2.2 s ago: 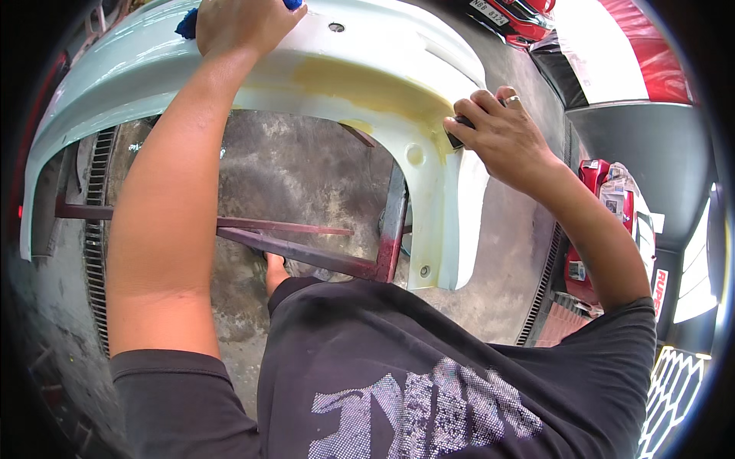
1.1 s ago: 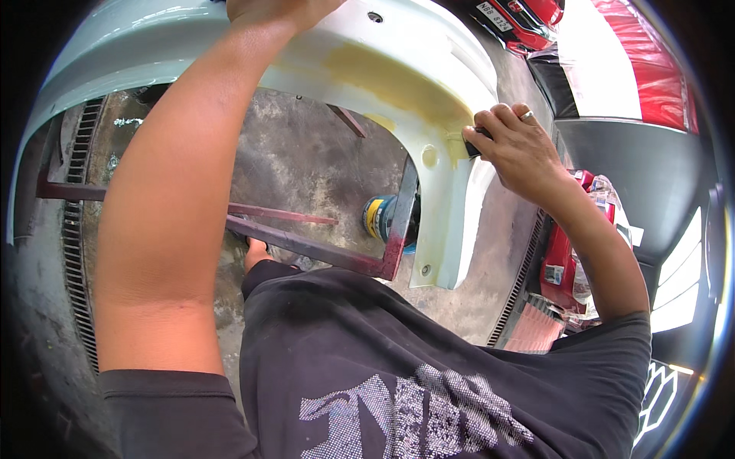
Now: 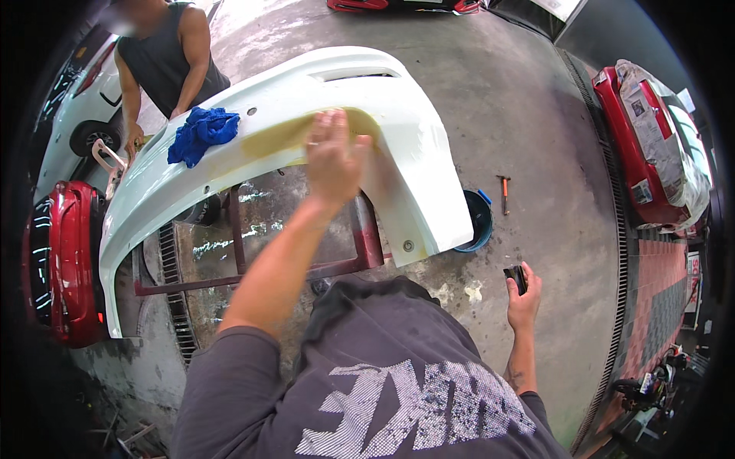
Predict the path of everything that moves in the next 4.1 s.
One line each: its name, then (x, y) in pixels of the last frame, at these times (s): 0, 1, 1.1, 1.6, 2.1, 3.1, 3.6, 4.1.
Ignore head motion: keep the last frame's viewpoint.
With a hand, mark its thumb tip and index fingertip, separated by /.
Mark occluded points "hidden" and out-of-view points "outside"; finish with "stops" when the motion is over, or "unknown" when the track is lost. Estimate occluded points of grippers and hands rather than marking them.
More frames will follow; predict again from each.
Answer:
blue microfiber cloth: (203, 134) (203, 134) (203, 134) (230, 114) (324, 96) (204, 117) (220, 113) (317, 145)
black sanding block: (516, 279) (503, 265) (504, 263) (510, 301) (477, 277) (471, 295) (489, 325) (475, 320)
dark sandpaper piece: (516, 279) (503, 265) (504, 263) (510, 301) (479, 273) (475, 286) (493, 318) (477, 317)
left hand: (366, 138)/(338, 111) (439, 175)/(383, 142) (424, 171)/(378, 140) (251, 118)/(230, 111) (376, 124)/(371, 103) (263, 132)/(251, 91) (273, 127)/(261, 103) (364, 183)/(365, 159)
right hand: (510, 280)/(523, 263) (496, 270)/(512, 246) (494, 268)/(515, 243) (504, 303)/(526, 286) (473, 271)/(494, 258) (492, 289)/(475, 272) (505, 326)/(495, 310) (494, 320)/(489, 312)

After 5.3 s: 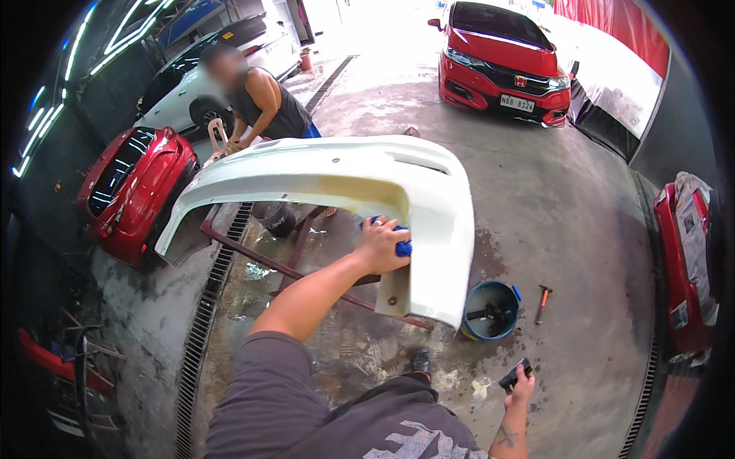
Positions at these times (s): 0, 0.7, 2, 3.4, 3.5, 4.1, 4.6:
blue microfiber cloth: (394, 238) (514, 244) (490, 308) (377, 168) (374, 164) (299, 166) (293, 163)
black sanding block: (514, 375) (542, 359) (522, 309) hidden hidden outside outside
dark sandpaper piece: (516, 373) (542, 359) (521, 303) hidden hidden outside outside
left hand: (407, 260)/(404, 241) (514, 258)/(519, 227) (496, 311)/(489, 304) (397, 196)/(389, 157) (391, 194)/(384, 155) (303, 183)/(304, 150) (414, 218)/(402, 188)
right hand: (520, 366)/(524, 368) (538, 359)/(545, 355) (530, 301)/(517, 300) outside outside outside outside

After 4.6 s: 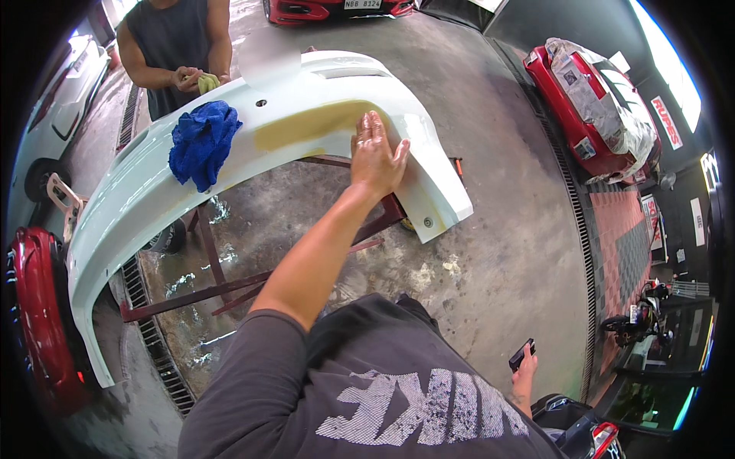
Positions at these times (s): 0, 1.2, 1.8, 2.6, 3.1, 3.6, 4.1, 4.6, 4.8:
black sanding block: (521, 355) (535, 234) (533, 196) (416, 165) (409, 189) (411, 194) stops
dark sandpaper piece: (521, 355) (534, 231) (532, 194) (412, 158) (338, 160) (388, 186) (342, 205) (406, 150) (398, 138)
left hand: (406, 143)/(369, 115) (422, 131)/(371, 108) (451, 178)/(416, 138) (408, 156)/(406, 148) (336, 169)/(325, 156) (392, 186)/(386, 173) (337, 185)/(336, 183) (305, 99)/(303, 102) (238, 58)/(235, 56)
right hand: (528, 345)/(527, 349) (532, 228)/(534, 226) (528, 198)/(532, 188) (395, 186)/(422, 141) (409, 210)/(415, 178) (395, 194)/(395, 170) (344, 201)/(348, 173) (403, 158)/(410, 151) (399, 143)/(408, 136)

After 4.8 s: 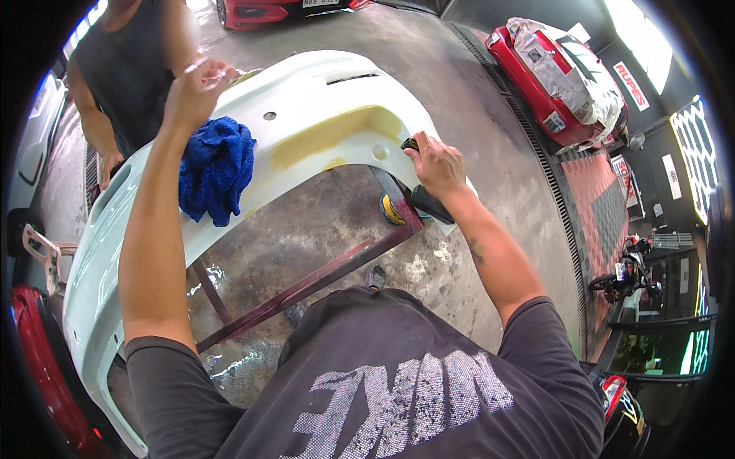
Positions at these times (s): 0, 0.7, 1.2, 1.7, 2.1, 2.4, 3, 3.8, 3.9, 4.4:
dark sandpaper piece: (410, 146) (413, 147) (394, 134) (406, 138) (387, 130) (388, 127) (386, 127) (407, 139) (405, 135) (388, 128)
left hand: (231, 68)/(225, 66) (247, 113)/(238, 95) stops
right hand: (412, 151)/(420, 143) (401, 144)/(413, 139) (391, 138)/(406, 136) (395, 138)/(411, 138) (379, 131)/(399, 133) (385, 131)/(401, 132) (381, 132)/(399, 131) (389, 137)/(405, 136) stops

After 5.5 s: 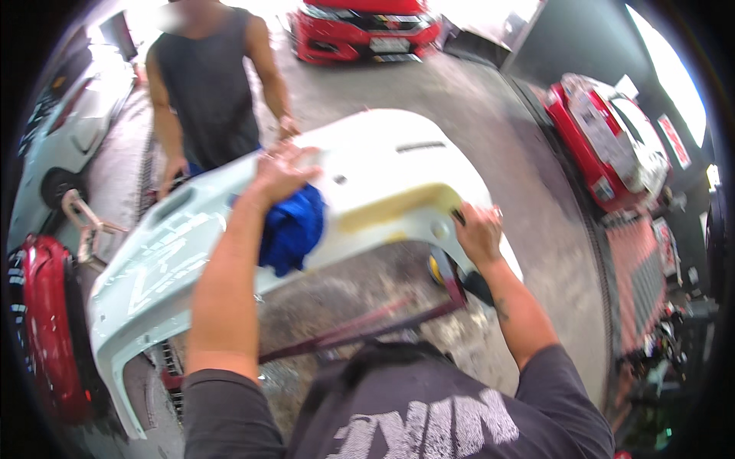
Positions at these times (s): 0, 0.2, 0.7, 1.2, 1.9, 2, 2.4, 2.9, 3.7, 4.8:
dark sandpaper piece: (458, 216) (470, 226) (458, 212) (465, 216) (452, 206) (467, 225) (470, 217) (456, 210) (479, 227) (460, 238)
left hand: (315, 174)/(312, 150) (320, 172)/(314, 146) (322, 174)/(316, 149) (327, 173)/(321, 147) (310, 163)/(305, 138) (315, 163)/(308, 137) (324, 166)/(316, 140) (315, 166)/(308, 145) stops
right hand: (458, 218)/(463, 213) (464, 222)/(471, 221) (457, 214)/(466, 215) (460, 214)/(468, 214) (446, 208)/(463, 213) (458, 220)/(473, 224) (456, 215)/(471, 218) (450, 211)/(464, 214) (475, 231)/(473, 206) (464, 243)/(465, 233)

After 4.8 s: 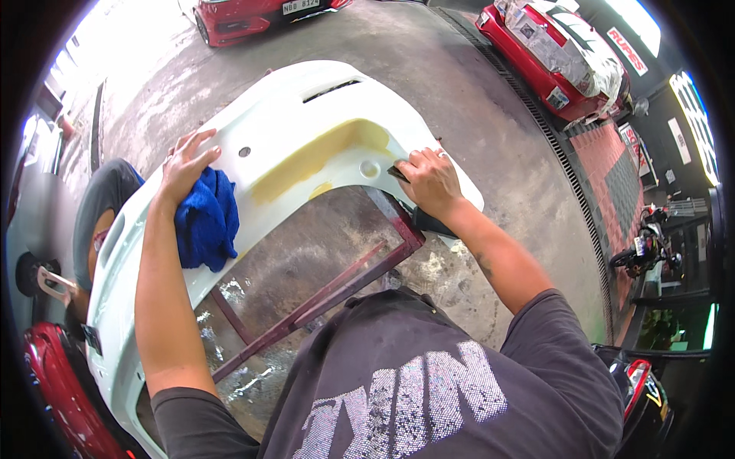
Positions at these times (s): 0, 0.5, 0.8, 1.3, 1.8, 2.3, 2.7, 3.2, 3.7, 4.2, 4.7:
dark sandpaper piece: (399, 173) (373, 160) (394, 171) (386, 167) (371, 159) (381, 164) (387, 165) (378, 160) (383, 163) (360, 155) (387, 166)
right hand: (405, 178)/(403, 167) (398, 165)/(381, 156) (417, 177)/(400, 167) (407, 172)/(393, 165) (392, 164)/(379, 156) (402, 167)/(386, 156) (406, 168)/(389, 157) (394, 164)/(384, 158) (402, 165)/(392, 163) (384, 158)/(372, 156) (406, 167)/(395, 166)

